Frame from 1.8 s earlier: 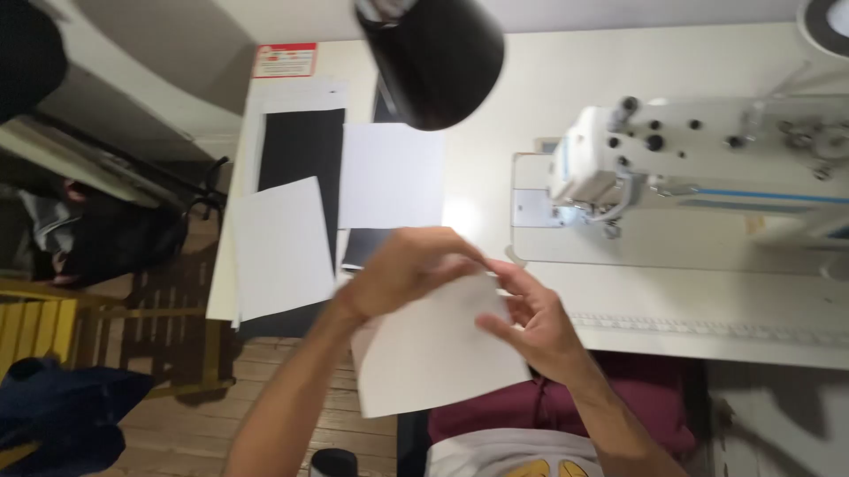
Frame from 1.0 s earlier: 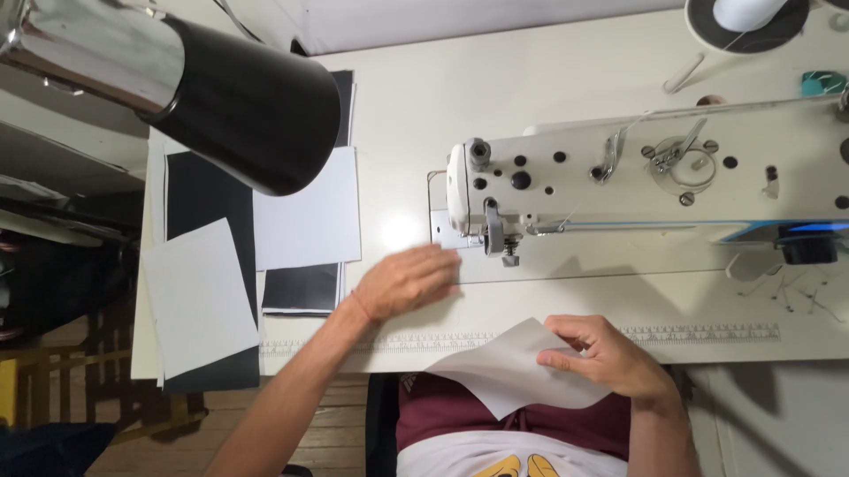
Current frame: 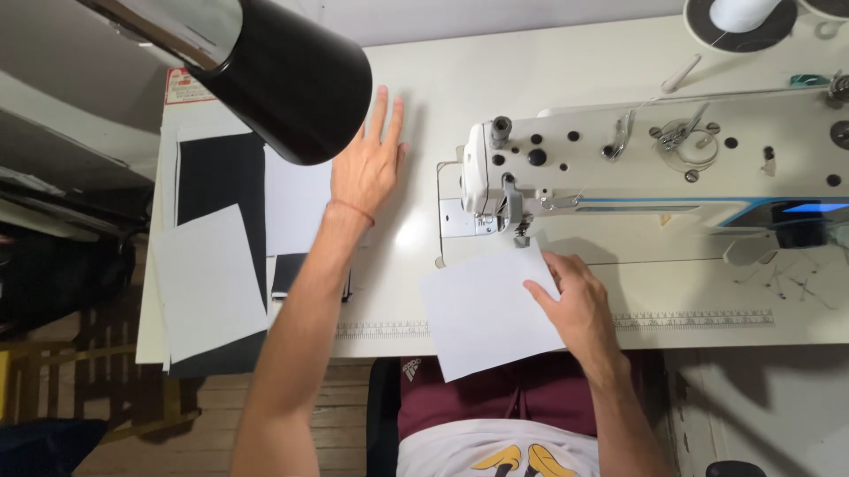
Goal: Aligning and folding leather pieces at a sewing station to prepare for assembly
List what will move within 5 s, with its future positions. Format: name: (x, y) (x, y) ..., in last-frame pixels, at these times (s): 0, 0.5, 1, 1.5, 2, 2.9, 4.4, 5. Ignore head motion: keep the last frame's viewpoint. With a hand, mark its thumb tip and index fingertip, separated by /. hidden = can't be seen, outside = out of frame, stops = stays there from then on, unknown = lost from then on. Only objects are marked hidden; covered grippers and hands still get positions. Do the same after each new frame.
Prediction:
white fabric square: (491, 313) (458, 304) (444, 301) (433, 282) (433, 269) (430, 263) stops
left hand: (402, 143)/(398, 102) (503, 296)/(514, 264) (491, 292)/(499, 263) (479, 282)/(490, 251) (477, 269)/(489, 240) stops
right hand: (528, 283)/(542, 256) (510, 277)/(507, 256) (502, 308)/(500, 282) (491, 293)/(495, 268) (487, 280)/(488, 237) (484, 272)/(485, 236) stops

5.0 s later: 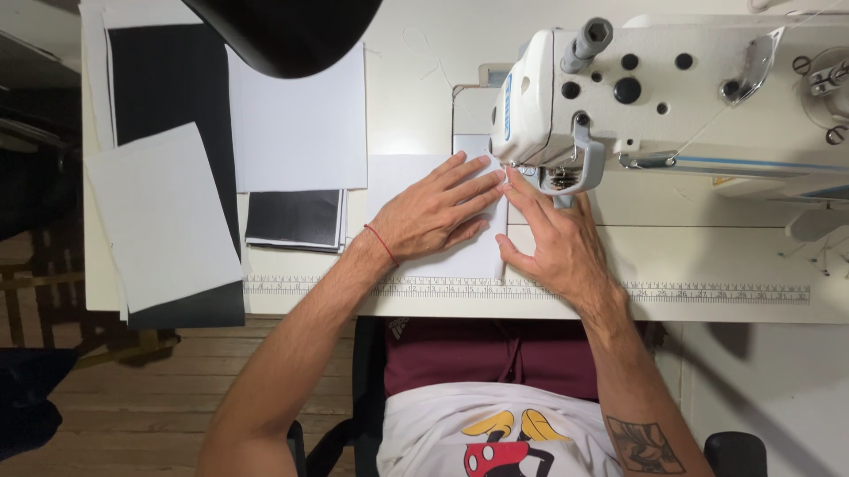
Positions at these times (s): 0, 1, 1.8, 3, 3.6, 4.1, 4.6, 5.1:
left hand: (487, 223)/(505, 189) (485, 221)/(504, 188) (501, 216)/(495, 196) (507, 234)/(512, 214) (506, 230)/(498, 220) (502, 237)/(499, 225) stops
right hand: (497, 235)/(500, 188) (545, 199)/(556, 195) (503, 295)/(491, 273) (506, 314)/(493, 270) unknown

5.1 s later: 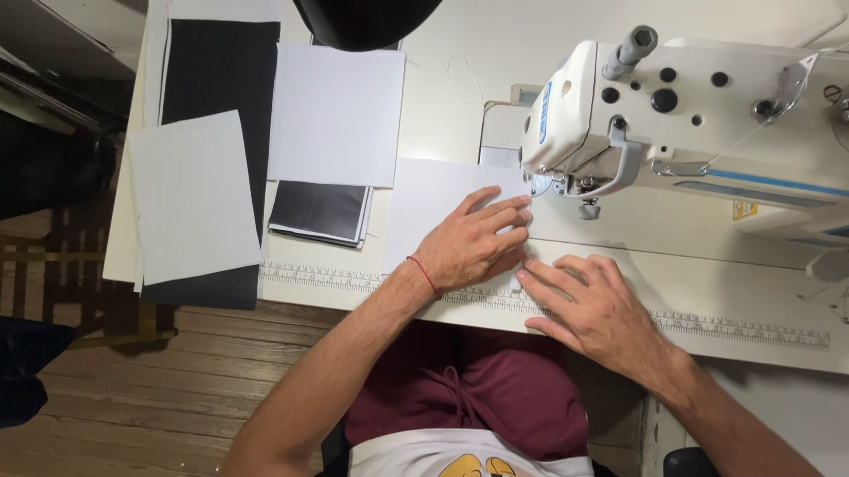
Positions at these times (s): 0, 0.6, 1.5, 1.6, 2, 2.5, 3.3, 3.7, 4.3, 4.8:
white fabric square: (456, 223) (454, 217) (461, 209) (460, 203) (461, 200) (462, 194) (461, 186) (467, 185) stops
left hand: (523, 252)/(523, 238) (525, 248)/(524, 233) (530, 235)/(521, 225) (530, 234)/(520, 224) (531, 229)/(520, 218) (530, 222)/(520, 211) (515, 231)/(524, 219) (524, 232)/(542, 213) (523, 237)/(534, 221) (517, 240)/(527, 227)
right hand: (527, 322)/(519, 275) (522, 315)/(517, 277) (521, 315)/(519, 265) (520, 314)/(519, 263) (520, 310)/(519, 259) (520, 304)/(519, 253) (525, 303)/(521, 251) (525, 293)/(530, 246) (528, 301)/(530, 254) (528, 301)/(529, 248)

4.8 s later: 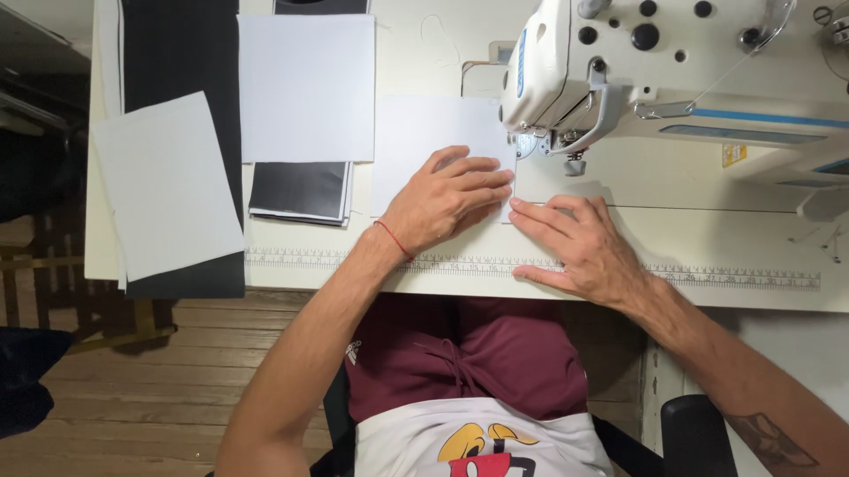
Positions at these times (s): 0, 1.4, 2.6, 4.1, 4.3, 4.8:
white fabric square: (443, 158) (446, 150) (445, 130) (444, 105) (443, 101) (442, 94)
left hand: (497, 207)/(508, 192) (492, 206)/(508, 189) (496, 190)/(498, 184) (483, 178)/(502, 167) (480, 174)/(501, 164) (482, 165)/(499, 156)
right hand: (513, 268)/(510, 214) (507, 265)/(508, 212) (505, 248)/(509, 188) (509, 220)/(515, 165) (509, 216)/(514, 161) (508, 212)/(516, 155)

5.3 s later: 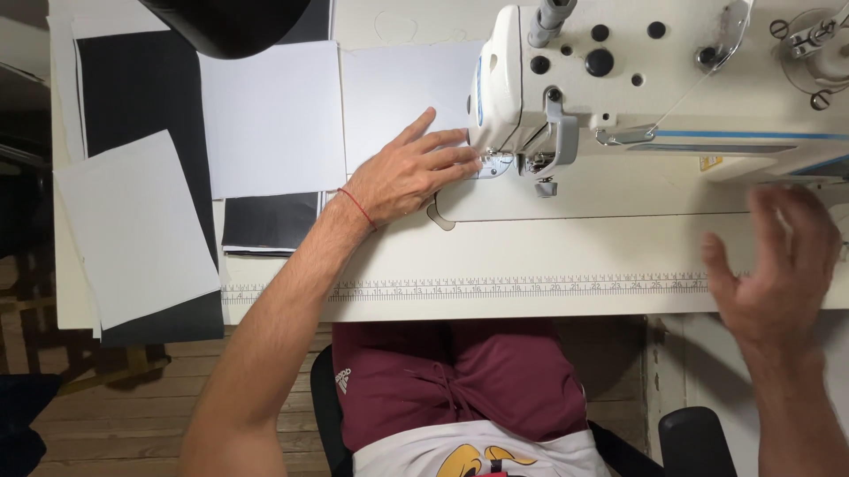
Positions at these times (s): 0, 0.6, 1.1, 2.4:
right hand: (704, 234)/(746, 194) (691, 245)/(749, 210) (706, 240)/(747, 215) (710, 251)/(757, 227)

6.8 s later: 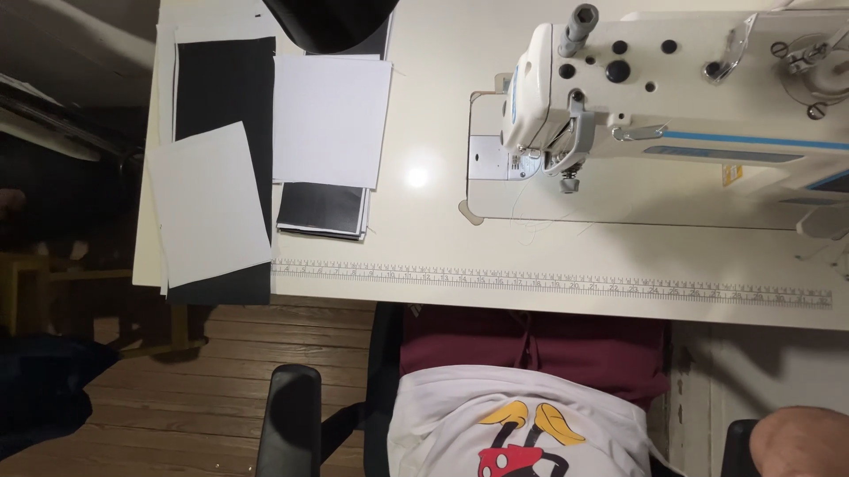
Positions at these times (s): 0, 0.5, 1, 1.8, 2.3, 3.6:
white fabric square: hidden hidden (392, 399) (419, 330) (343, 161) (327, 112)
white fabric square: (208, 204) (208, 204) (208, 204) (208, 204) (196, 210) (392, 365)

